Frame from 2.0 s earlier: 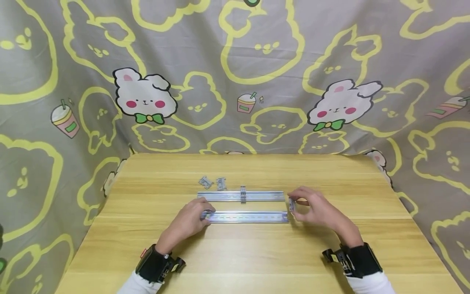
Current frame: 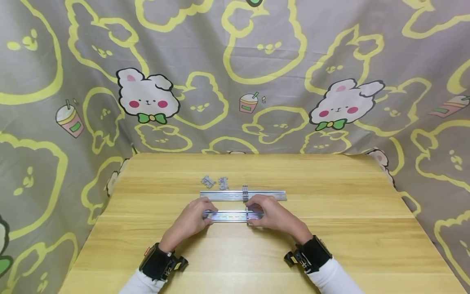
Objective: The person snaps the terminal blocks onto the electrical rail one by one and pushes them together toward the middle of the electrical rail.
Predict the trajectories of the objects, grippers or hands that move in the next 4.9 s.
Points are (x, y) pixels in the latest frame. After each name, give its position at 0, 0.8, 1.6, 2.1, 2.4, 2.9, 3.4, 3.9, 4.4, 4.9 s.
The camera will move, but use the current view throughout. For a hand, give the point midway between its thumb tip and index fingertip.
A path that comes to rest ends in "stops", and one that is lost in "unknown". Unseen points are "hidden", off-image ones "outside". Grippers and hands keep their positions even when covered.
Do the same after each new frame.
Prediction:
gray terminal block: (224, 184) (224, 184) (221, 182) (221, 179) (229, 174) (267, 203) (291, 213) (293, 214) (287, 214) (273, 214)
right hand: (248, 217) (236, 195) (222, 185) (222, 183) (226, 179) (267, 204) (294, 215) (295, 217) (289, 218) (274, 218)

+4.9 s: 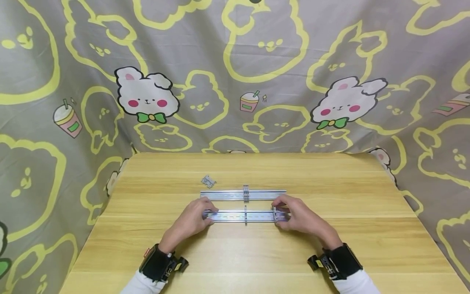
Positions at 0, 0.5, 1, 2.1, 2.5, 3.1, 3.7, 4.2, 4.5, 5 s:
gray terminal block: (275, 214) (258, 214) (252, 215) stops
gray terminal block: (209, 181) (209, 181) (209, 181) (209, 181) (209, 181) (205, 181) (220, 181) (234, 182) (243, 182) (279, 205)
right hand: (275, 218) (258, 218) (252, 217) (250, 205) (216, 186) (206, 183) (206, 184) (218, 176) (241, 185) (279, 205)

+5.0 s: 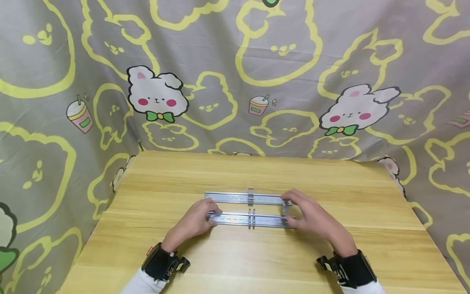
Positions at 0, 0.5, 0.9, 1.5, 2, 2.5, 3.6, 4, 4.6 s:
gray terminal block: (285, 210) (298, 219) (297, 220) (296, 220) (292, 219) (275, 218) (255, 218) stops
right hand: (284, 209) (300, 220) (299, 222) (297, 223) (293, 222) (275, 221) (256, 221) (256, 220) (287, 224)

